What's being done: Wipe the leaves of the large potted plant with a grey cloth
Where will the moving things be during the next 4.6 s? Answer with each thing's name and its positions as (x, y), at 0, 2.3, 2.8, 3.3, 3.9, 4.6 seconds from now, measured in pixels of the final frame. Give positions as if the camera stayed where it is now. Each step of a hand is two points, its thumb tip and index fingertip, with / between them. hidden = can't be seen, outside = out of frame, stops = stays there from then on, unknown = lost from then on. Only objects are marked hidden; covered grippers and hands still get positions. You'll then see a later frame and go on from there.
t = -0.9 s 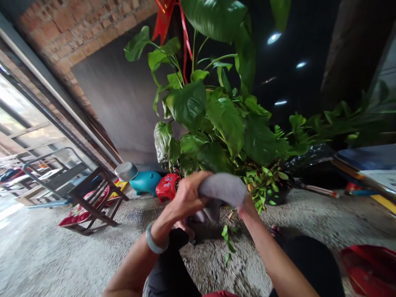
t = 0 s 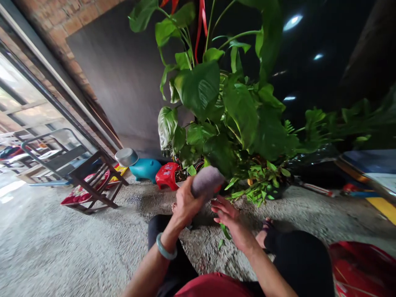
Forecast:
grey cloth with yellow underside: (207, 182) (358, 218) (360, 154) (317, 170) (317, 149) (304, 150)
left hand: (205, 193)/(201, 180) (263, 139)/(259, 145) (251, 141)/(244, 146) (245, 143)/(235, 151) (223, 152)/(219, 158) (229, 153)/(227, 161)
right hand: (218, 212)/(216, 201) (338, 212)/(349, 198) (333, 140)/(348, 146) (308, 162)/(314, 162) (296, 147)/(303, 145) (291, 158)/(297, 153)

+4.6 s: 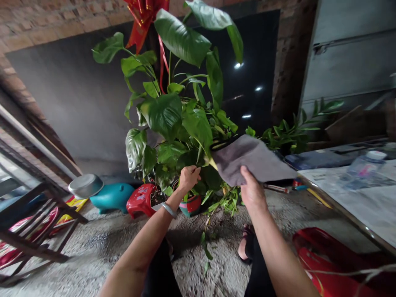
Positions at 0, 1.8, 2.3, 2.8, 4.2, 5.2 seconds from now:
grey cloth with yellow underside: (249, 161) (253, 208) (222, 147) (205, 143) (168, 174) (174, 202)
left hand: (198, 169)/(197, 176) (205, 167)/(206, 168) (171, 163)/(169, 167) (172, 168)/(171, 173) (162, 183)/(158, 186) (146, 181)/(143, 182)
right hand: (241, 168)/(246, 163) (249, 214)/(258, 207) (201, 164)/(218, 152) (185, 159)/(208, 148) (157, 172)/(177, 162) (170, 198)/(180, 192)

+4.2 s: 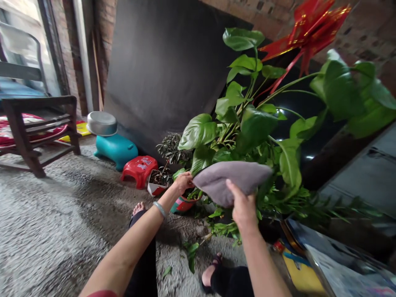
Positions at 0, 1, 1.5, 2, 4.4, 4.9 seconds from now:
grey cloth with yellow underside: (230, 180) (216, 207) (257, 207) (222, 200) (278, 250) (322, 242)
left hand: (198, 176)/(192, 176) (182, 164)/(178, 163) (179, 153)/(176, 152) unknown
right hand: (228, 174)/(239, 174) (218, 202)/(222, 200) (250, 212)/(259, 208) (221, 198)/(227, 197) (282, 254)/(275, 249) (315, 241)/(308, 234)

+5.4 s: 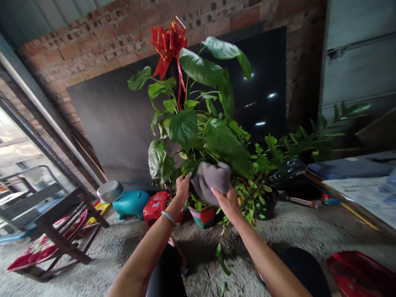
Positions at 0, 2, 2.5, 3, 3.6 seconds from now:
grey cloth with yellow underside: (211, 181) (266, 221) (316, 221) (315, 171) (240, 180)
left hand: (194, 173)/(191, 177) (225, 192)/(225, 184) (260, 173)/(253, 164) (221, 188)/(218, 176) (217, 191)/(215, 178)
right hand: (217, 190)/(220, 191) (264, 223)/(271, 221) (298, 221)/(309, 217) (283, 172)/(301, 174) (246, 180)/(250, 180)

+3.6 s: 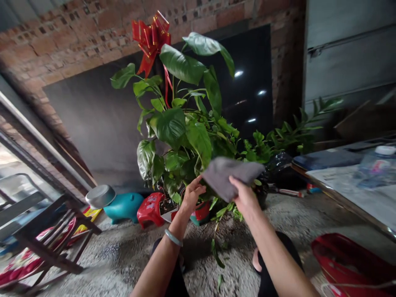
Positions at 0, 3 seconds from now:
left hand: (206, 188)/(204, 175) (199, 154)/(198, 156)

